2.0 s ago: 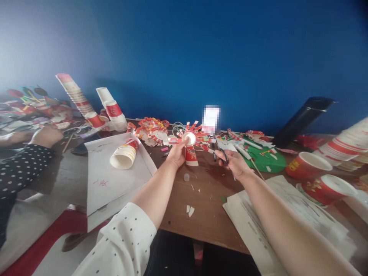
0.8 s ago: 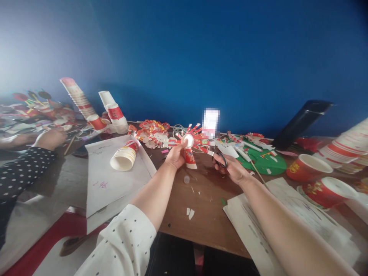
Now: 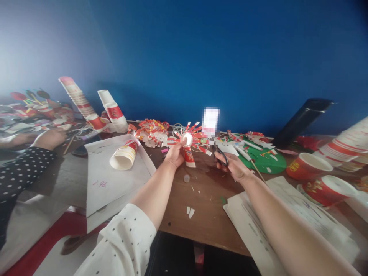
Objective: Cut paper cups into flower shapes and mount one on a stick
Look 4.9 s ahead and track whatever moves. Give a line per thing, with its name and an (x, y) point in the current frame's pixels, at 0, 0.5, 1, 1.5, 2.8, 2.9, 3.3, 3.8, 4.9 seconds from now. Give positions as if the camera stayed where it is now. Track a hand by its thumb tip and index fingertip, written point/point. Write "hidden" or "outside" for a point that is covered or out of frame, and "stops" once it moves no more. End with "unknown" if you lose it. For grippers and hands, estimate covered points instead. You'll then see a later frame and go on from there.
red and white paper cup cut into strips: (187, 140) (188, 141) (188, 141) (189, 141) (191, 144) (191, 144) stops
left hand: (187, 137)/(189, 140) (188, 139)/(189, 140) (188, 139)/(190, 139) (188, 139)/(190, 140) (191, 142)/(192, 141) stops
right hand: (215, 153)/(217, 161) (217, 152)/(218, 160) (216, 152)/(219, 160) (216, 152)/(218, 160) (221, 155)/(225, 162) (221, 154)/(225, 162) (221, 153)/(225, 162) (220, 153)/(226, 161) (222, 151)/(225, 158)

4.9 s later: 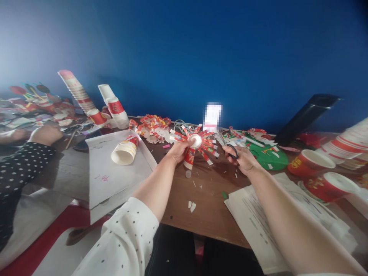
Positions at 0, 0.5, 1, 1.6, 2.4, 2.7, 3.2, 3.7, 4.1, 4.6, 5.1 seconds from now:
red and white paper cup cut into strips: (195, 142) (195, 141) (195, 142) (197, 144) (197, 146) (197, 146) (197, 145) (196, 145) (197, 149) stops
left hand: (195, 139)/(195, 138) (195, 138)/(195, 139) (193, 138)/(195, 139) (195, 140)/(199, 140) (196, 141)/(199, 142) (197, 141)/(199, 142) (195, 140)/(197, 140) (196, 138)/(197, 139) (197, 143)/(199, 144) stops
right hand: (224, 147)/(227, 155) (224, 146)/(231, 153) (224, 152)/(226, 159) (225, 150)/(228, 157) (226, 150)/(229, 158) (226, 149)/(231, 157) (226, 149)/(232, 156) (225, 150)/(228, 157) (223, 154)/(227, 161) stops

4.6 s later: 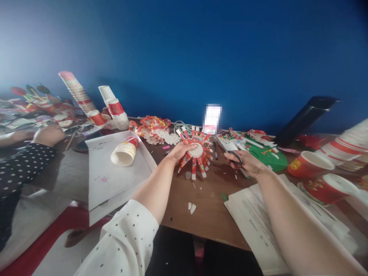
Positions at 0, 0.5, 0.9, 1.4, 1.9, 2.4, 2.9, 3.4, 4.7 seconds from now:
red and white paper cup cut into strips: (195, 150) (196, 151) (196, 153) (196, 154) (196, 154) (197, 151) (199, 155) (199, 156) (199, 159)
black-handled scissors: (230, 154) (230, 155) (232, 154) (231, 154) (231, 154) (233, 154) (233, 158) (235, 159) (238, 157)
left hand: (198, 145)/(199, 146) (198, 146)/(199, 147) (199, 148)/(199, 151) (200, 149)/(200, 151) (199, 149)/(200, 151) (199, 147)/(199, 146) (201, 151)/(202, 151) (201, 152)/(202, 151) (202, 156)/(203, 155)

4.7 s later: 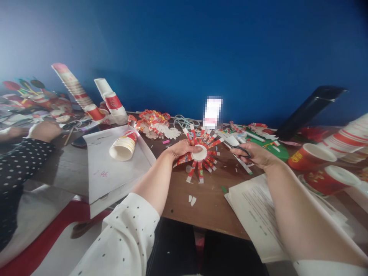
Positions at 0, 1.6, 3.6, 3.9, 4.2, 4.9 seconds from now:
red and white paper cup cut into strips: (200, 153) (202, 153) (202, 131) (192, 128) (189, 128) (188, 129)
black-handled scissors: (239, 150) (233, 135) (234, 134) (229, 135) (219, 146) (220, 144)
left hand: (203, 149)/(203, 149) (199, 135)/(199, 140) unknown
right hand: (231, 150)/(238, 157) (218, 141)/(223, 142) (220, 138)/(227, 136) (220, 138)/(219, 143) (213, 145)/(211, 151) (214, 143)/(212, 153)

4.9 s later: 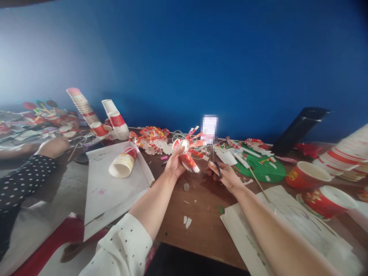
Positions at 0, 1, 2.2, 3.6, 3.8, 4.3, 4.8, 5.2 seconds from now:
red and white paper cup cut into strips: (185, 147) (188, 151) (188, 151) (188, 150) (188, 151) stops
black-handled scissors: (214, 163) (222, 166) stops
left hand: (184, 147)/(186, 148) (189, 151)/(187, 152) (191, 151)/(191, 153) (190, 151)/(190, 153) (190, 152)/(190, 151) (190, 152)/(191, 152) stops
right hand: (209, 162)/(208, 171) (212, 165)/(219, 174) stops

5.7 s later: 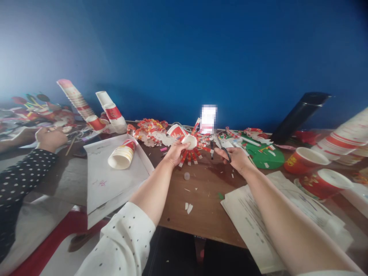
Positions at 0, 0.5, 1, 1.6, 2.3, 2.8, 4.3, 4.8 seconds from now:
left hand: (191, 143)/(192, 143) (189, 144)/(190, 143) (189, 145)/(191, 143) (189, 145)/(192, 143) (190, 143)/(192, 144) (192, 147)/(194, 147) (190, 143)/(192, 144) (185, 138)/(186, 138)
right hand: (216, 150)/(223, 159) (214, 154)/(218, 162) (214, 153)/(221, 162) (214, 152)/(221, 162) (216, 151)/(223, 161) (215, 155)/(222, 163) (217, 152)/(226, 160) (221, 156)/(227, 157)

